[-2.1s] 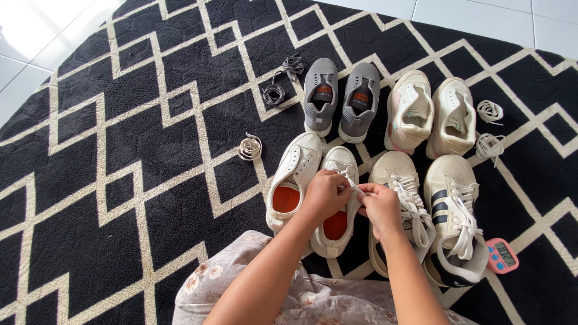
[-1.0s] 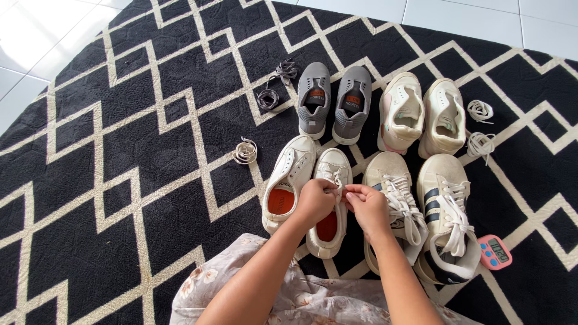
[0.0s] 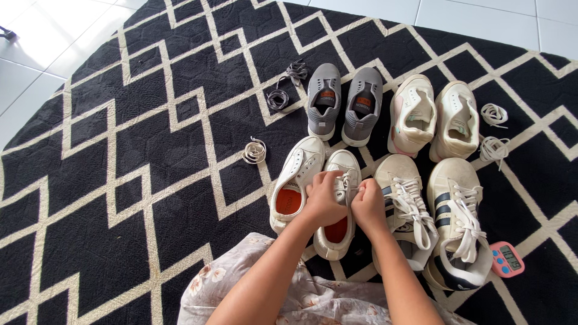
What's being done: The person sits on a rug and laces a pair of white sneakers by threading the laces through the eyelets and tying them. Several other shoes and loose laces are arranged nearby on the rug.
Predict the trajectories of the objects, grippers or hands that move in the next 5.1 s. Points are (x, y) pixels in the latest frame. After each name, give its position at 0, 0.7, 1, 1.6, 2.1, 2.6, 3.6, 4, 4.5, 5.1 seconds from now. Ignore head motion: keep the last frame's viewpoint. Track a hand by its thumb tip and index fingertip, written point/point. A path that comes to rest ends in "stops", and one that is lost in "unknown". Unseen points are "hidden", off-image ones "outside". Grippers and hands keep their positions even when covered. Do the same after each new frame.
white shoelace: (345, 183) (351, 187) (350, 186) (367, 186) (375, 186) (386, 181) (353, 175) (366, 189) (366, 191) (361, 183)
left hand: (340, 210)/(338, 175) (344, 193)/(337, 176) (345, 196)/(340, 179) (341, 198)/(338, 186) (372, 198)/(376, 166) (377, 203)/(376, 169) (353, 162)/(357, 160) (360, 183)/(368, 182) (373, 173)/(383, 165) (362, 173)/(373, 166)
right hand: (363, 187)/(362, 185) (384, 180)/(385, 177) (370, 195)/(369, 197) (423, 175)/(416, 184) (387, 186)/(382, 184) (402, 182)/(400, 178) (425, 191)/(428, 171) (392, 179)/(388, 165) (381, 181)/(379, 172) (369, 177)/(360, 178)

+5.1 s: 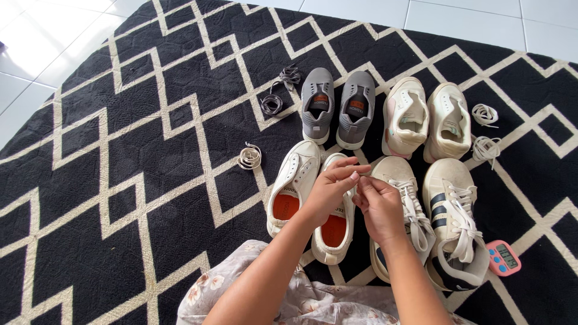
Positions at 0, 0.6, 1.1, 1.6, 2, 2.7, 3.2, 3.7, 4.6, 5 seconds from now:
white shoelace: (355, 185) (339, 185) (332, 183) stops
left hand: (356, 175)/(367, 167) (335, 199)/(329, 192) (325, 193)/(325, 186) (326, 190)/(327, 183) (328, 188)/(331, 185) (332, 193)/(328, 188) (329, 190)/(327, 187) (328, 186)/(326, 188) (320, 183)/(319, 180) (314, 180)/(316, 179)
right hand: (363, 178)/(354, 180) (346, 191)/(346, 189) (336, 189)/(336, 189) (334, 189)/(335, 189) (336, 187)/(333, 189) (339, 190)/(335, 188) (339, 190)/(334, 190) (336, 189)/(332, 191) (338, 195)/(342, 193) (334, 206)/(350, 199)

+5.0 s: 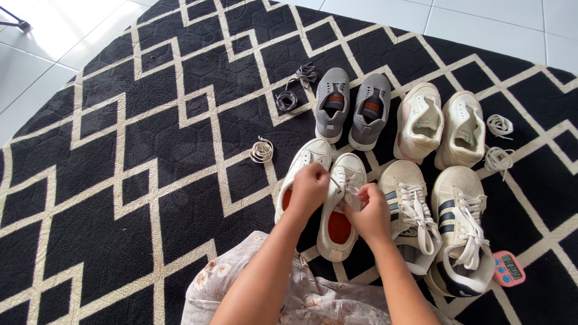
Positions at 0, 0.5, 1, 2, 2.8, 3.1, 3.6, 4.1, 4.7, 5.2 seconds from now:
white shoelace: (341, 183) (333, 179) (349, 182) (350, 182) (349, 182) (349, 182) (349, 183) (347, 188) (347, 182) (357, 186)
left hand: (325, 176)/(327, 176) (302, 157)/(302, 157) (346, 191)/(348, 184) (352, 196)/(353, 192) (348, 193)/(348, 192) (350, 194)/(351, 199) (352, 194)/(352, 197) (343, 197)/(347, 180) (340, 196)/(339, 186) (340, 196)/(337, 186)
right hand: (343, 204)/(360, 197) (353, 203)/(357, 197) (357, 201)/(356, 195) (355, 202)/(359, 198) (359, 199)/(355, 196) (357, 195)/(354, 195) (354, 197)/(359, 199) (376, 189)/(373, 193) (367, 196)/(367, 181) (386, 182)/(378, 187)

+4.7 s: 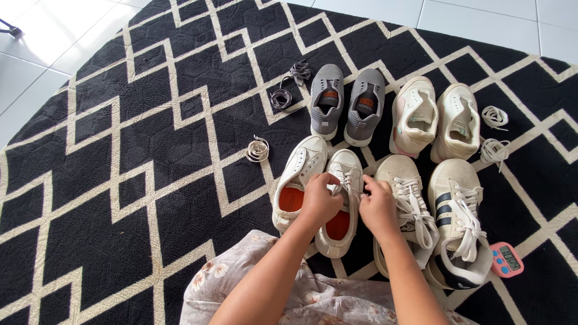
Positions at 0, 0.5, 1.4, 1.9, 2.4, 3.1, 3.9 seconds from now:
white shoelace: (344, 181) (354, 185) (357, 185) (343, 187) (341, 181) stops
left hand: (338, 195)/(337, 185) (337, 195)/(334, 186) (363, 182)/(361, 179) (344, 200)/(341, 181) (333, 190)/(332, 187) stops
right hand: (364, 194)/(364, 179) (383, 180)/(375, 185) (376, 179)/(364, 178) (357, 186)/(355, 187) (342, 189)/(344, 187) (342, 188)/(342, 187) (345, 187)/(340, 189)

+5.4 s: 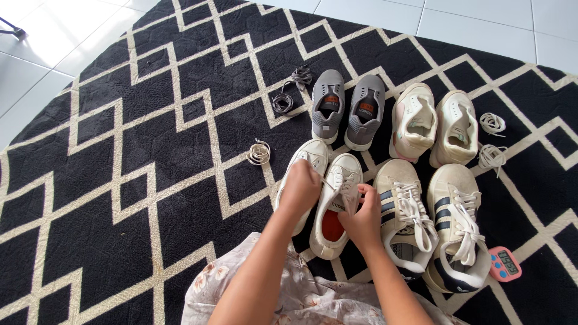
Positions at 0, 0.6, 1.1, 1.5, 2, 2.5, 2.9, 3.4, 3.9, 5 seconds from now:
white sneaker with orange insole: (336, 208) (337, 209) (337, 209) (337, 209) (337, 209) (337, 209) (337, 209) (335, 221) (349, 216) (349, 216)
white sneaker with orange insole: (301, 185) (301, 185) (301, 185) (301, 185) (301, 185) (301, 185) (301, 185) (300, 209) stops
white shoelace: (341, 185) (344, 186) (344, 187) (353, 187) (348, 184) (349, 186) (345, 199) (352, 197) stops
white shoelace: (258, 153) (258, 153) (258, 153) (258, 153) (258, 153) (258, 153) (258, 153) (258, 153) (258, 171) (333, 202)
left hand: (312, 171)/(309, 172) (320, 166)/(324, 167) (328, 172)/(331, 168) (357, 202)/(361, 197) (344, 186)/(344, 185) (347, 183)/(342, 189) (322, 190)/(325, 187) (308, 205)/(312, 191) (281, 194)/(279, 183) (361, 222)/(363, 214)
right hand: (342, 213)/(359, 186) (364, 190)/(359, 195) (359, 197)/(358, 193) (363, 190)/(362, 186) (349, 192)/(351, 191) (350, 195)/(354, 196) (370, 211)/(374, 213) (351, 229)/(354, 214) (358, 215)/(370, 191) (376, 191)/(358, 193)

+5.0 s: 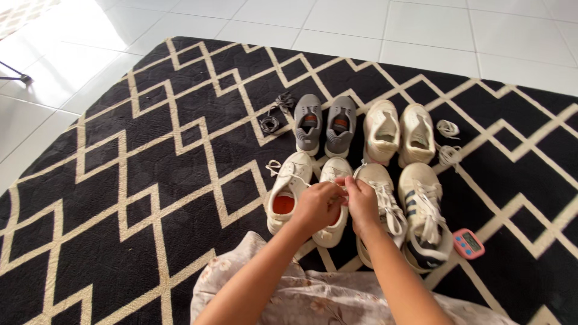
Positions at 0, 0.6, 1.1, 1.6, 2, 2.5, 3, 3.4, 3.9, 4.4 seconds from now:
white shoelace: (316, 184) (362, 189) (347, 226) (352, 190) (353, 208) (328, 186) (334, 184) (323, 172) (325, 173) (329, 168)
left hand: (340, 200)/(341, 194) (284, 182)/(284, 183) (349, 214)/(349, 213) (279, 187)/(283, 190) (285, 187)/(285, 184) (324, 190)/(318, 190) (278, 188)/(289, 169) (304, 180)/(305, 169) (322, 168)/(317, 168) (325, 165)/(327, 161)
right hand: (351, 177)/(338, 181) (485, 186)/(464, 191) (341, 206)/(340, 210) (427, 203)/(422, 204) (442, 195)/(449, 181) (329, 192)/(324, 189) (325, 180)/(324, 181) (326, 172)/(323, 174) (325, 172)/(330, 154) (327, 168)/(326, 173)

